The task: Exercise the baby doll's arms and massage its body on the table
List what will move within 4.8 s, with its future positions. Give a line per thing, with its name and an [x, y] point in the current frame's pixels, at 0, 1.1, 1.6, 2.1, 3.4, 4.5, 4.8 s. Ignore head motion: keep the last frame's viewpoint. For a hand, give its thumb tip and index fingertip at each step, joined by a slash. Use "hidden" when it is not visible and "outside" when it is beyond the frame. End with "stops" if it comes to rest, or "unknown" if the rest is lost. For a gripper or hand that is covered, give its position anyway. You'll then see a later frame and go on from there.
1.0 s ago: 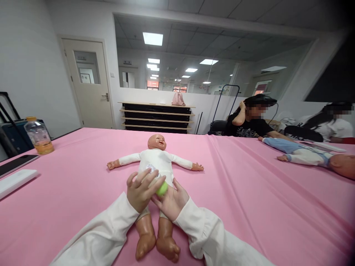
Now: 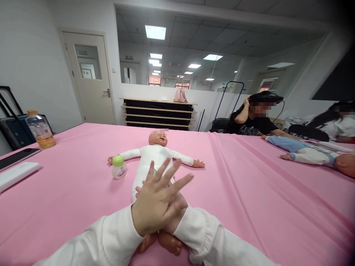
baby doll in white bodysuit: [155, 163] [155, 163] [153, 154] [155, 157] stops
left hand: [180, 196]/[186, 171] [185, 171]/[190, 160] [167, 157]/[165, 159] [169, 160]/[170, 163] [167, 162]/[164, 166] [164, 156]/[163, 161] [167, 164]/[170, 168]
right hand: [154, 181]/[144, 170] [172, 148]/[165, 146] [144, 144]/[139, 143] [148, 148]/[144, 148] [152, 151]/[146, 155] [155, 150]/[150, 152] [153, 151]/[146, 153]

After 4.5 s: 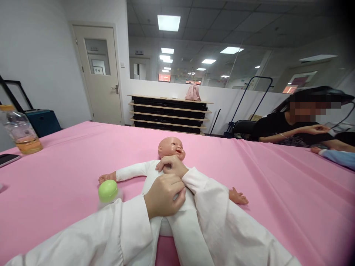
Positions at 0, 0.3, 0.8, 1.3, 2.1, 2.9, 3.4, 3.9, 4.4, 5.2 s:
left hand: [184, 189]/[180, 198] [189, 208]/[194, 214] [180, 184]/[177, 192] [193, 206]/[197, 209] [192, 199]/[193, 204] [186, 191]/[185, 197] [189, 203]/[193, 208] [187, 194]/[181, 203] [183, 187]/[184, 194] [180, 184]/[184, 190]
right hand: [166, 168]/[159, 173] [164, 171]/[153, 174] [168, 165]/[163, 170] [164, 168]/[151, 172] [164, 167]/[152, 171] [161, 167]/[152, 171] [164, 169]/[154, 174] [166, 168]/[167, 173] [163, 166]/[155, 169] [166, 166]/[158, 169]

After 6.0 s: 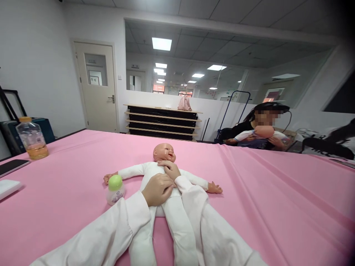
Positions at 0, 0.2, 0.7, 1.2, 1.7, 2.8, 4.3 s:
left hand: [172, 185]/[175, 188] [168, 181]/[167, 189] [173, 187]/[177, 192] [173, 193]/[174, 197] [169, 189]/[168, 194] [161, 175]/[164, 168] [137, 169]/[136, 158]
right hand: [164, 167]/[157, 167] [165, 170]/[159, 172] [160, 164]/[159, 160] [159, 167]/[158, 162] [158, 170]/[155, 170] [167, 170]/[168, 165] [183, 175]/[184, 167]

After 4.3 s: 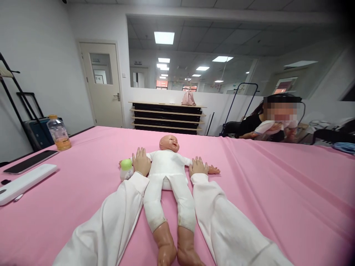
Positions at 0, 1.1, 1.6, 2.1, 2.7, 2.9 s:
left hand: [147, 157]/[145, 148] [148, 164]/[148, 153] [160, 205]/[169, 196] [143, 192]/[151, 195] [160, 222]/[170, 205] [148, 199]/[156, 216]
right hand: [186, 162]/[188, 156] [191, 170]/[189, 162] [183, 220]/[172, 200] [190, 219]/[179, 216] [179, 237]/[168, 210] [188, 235]/[174, 232]

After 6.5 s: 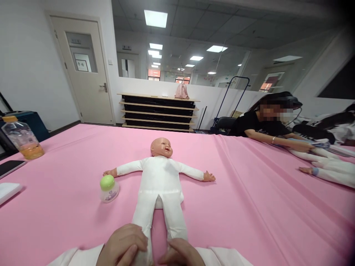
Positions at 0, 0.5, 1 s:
left hand: [139, 245]/[147, 253] [146, 245]/[160, 230] [140, 235]/[148, 227]

